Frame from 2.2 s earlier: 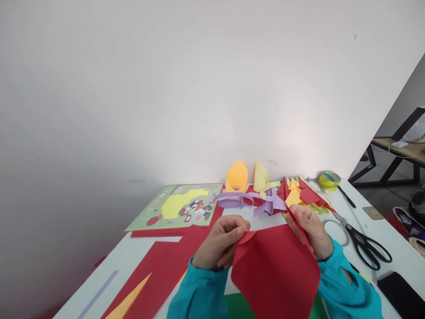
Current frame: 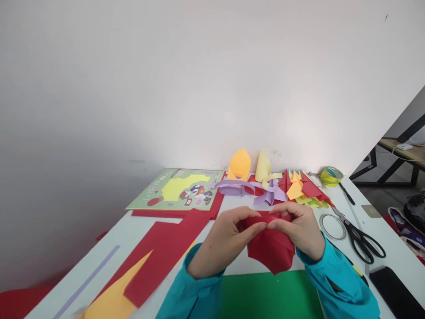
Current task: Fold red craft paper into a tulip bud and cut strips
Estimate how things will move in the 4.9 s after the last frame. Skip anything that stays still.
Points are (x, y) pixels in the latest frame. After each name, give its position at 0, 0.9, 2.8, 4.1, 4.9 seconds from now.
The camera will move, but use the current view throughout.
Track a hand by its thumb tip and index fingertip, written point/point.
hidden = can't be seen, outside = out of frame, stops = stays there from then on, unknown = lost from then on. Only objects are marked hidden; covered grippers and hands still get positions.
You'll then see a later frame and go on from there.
red craft paper cutout: (271, 245) (278, 237) (307, 215) (266, 212) (268, 215)
left hand: (267, 222)/(266, 226) (273, 239)/(273, 254) (274, 219)/(287, 222) (257, 234)/(259, 220) (260, 233)/(263, 229)
right hand: (266, 221)/(269, 217) (281, 216)/(272, 209) unknown

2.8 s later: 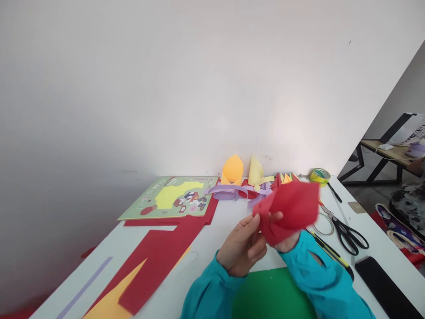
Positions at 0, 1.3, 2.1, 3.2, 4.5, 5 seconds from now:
red craft paper cutout: (289, 209) (258, 213) (260, 216) (248, 233) (280, 258) (250, 218)
left hand: (260, 215)/(272, 217) (249, 234)/(252, 221) (252, 233)/(255, 229) (230, 227)/(235, 246) (246, 251)/(254, 245) (244, 233)/(247, 232)

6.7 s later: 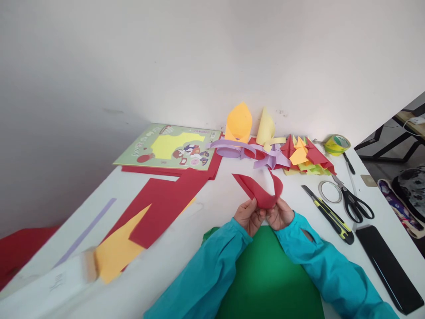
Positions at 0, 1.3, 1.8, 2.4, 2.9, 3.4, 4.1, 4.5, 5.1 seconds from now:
red craft paper cutout: (262, 193) (284, 233) (274, 236) (274, 221) (281, 233) (270, 236) (273, 246) stops
left hand: (258, 197)/(263, 203) (256, 207)/(261, 215) (246, 207)/(251, 211) (245, 200)/(248, 203) (251, 203)/(252, 208) (244, 205)/(245, 209) (250, 207)/(255, 213) (261, 221)/(262, 226) (263, 227)/(263, 237)
right hand: (273, 192)/(268, 200) (275, 197)/(274, 209) (280, 197)/(278, 205) (282, 194)/(277, 200) (280, 195)/(278, 202) (282, 194)/(281, 199) (286, 195)/(284, 204) (280, 206)/(280, 212) (271, 228)/(275, 224)

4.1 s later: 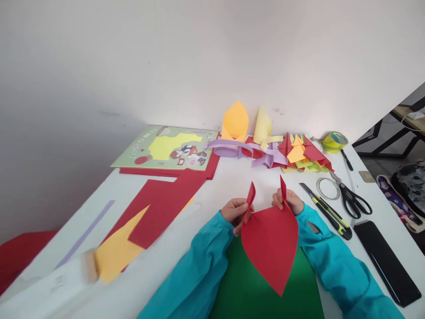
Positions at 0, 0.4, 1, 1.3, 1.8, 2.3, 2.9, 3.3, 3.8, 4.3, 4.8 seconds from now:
red craft paper cutout: (271, 243) (274, 247) (272, 246) (272, 248) (275, 237) (271, 220) (266, 239) (265, 243) (267, 241) (268, 239) (272, 238)
left hand: (248, 205)/(253, 211) (258, 218)/(260, 224) (260, 224)/(261, 234) (258, 228)/(262, 235) (237, 204)/(243, 212) (227, 191)/(227, 200) (253, 205)/(248, 214) (260, 206)/(251, 216) (263, 208)/(256, 219) (263, 210)/(258, 220) (267, 220)/(264, 228)
right hand: (283, 193)/(282, 202) (277, 203)/(278, 209) (268, 226)/(272, 222) (270, 229)/(275, 229) (294, 188)/(293, 194) (295, 180)/(293, 191) (276, 202)/(282, 208) (263, 214)/(271, 220) (262, 219)/(271, 206) (268, 211)/(270, 202) (266, 213)/(267, 206)

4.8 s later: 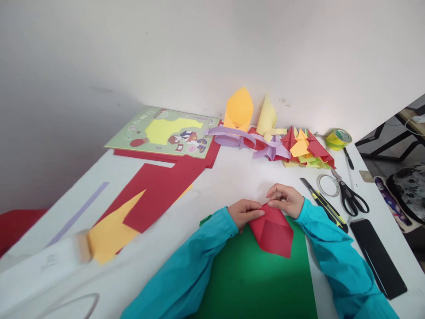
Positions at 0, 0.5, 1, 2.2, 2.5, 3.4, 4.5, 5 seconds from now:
red craft paper cutout: (272, 230) (275, 230) (275, 237) (286, 239) (279, 237) (280, 188) (260, 178) (264, 179)
left hand: (267, 212)/(263, 220) (267, 218)/(264, 219) (265, 225)/(270, 227) (264, 226)/(273, 226) (271, 224)/(271, 225) (254, 194)/(258, 196) (258, 199)/(259, 198) (258, 202)/(262, 197)
right hand: (267, 205)/(268, 199) (268, 208)/(268, 197) (268, 212)/(267, 201) (273, 212)/(270, 201) (268, 214)/(267, 205) (280, 178)/(268, 184) (272, 191)/(269, 199) (271, 191)/(269, 199)

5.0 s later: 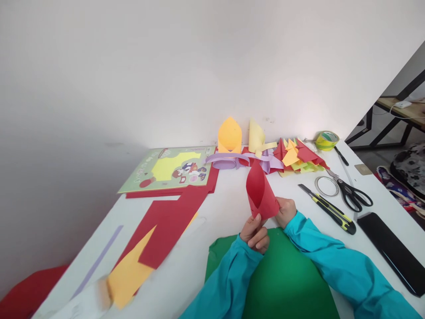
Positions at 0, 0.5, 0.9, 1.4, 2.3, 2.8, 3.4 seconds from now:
red craft paper cutout: (261, 192) (255, 192) (253, 193) (249, 189) (255, 188) (257, 190) (256, 192)
left hand: (258, 215)/(261, 210) (259, 210)/(261, 210) (259, 211)/(259, 219) (258, 210)/(260, 219) (262, 211)/(262, 211) stops
right hand: (270, 202)/(270, 211) (271, 204)/(275, 210) (268, 208)/(274, 218) (260, 208)/(263, 215) (263, 211)/(260, 210) (259, 212)/(261, 212) (259, 213)/(259, 209)

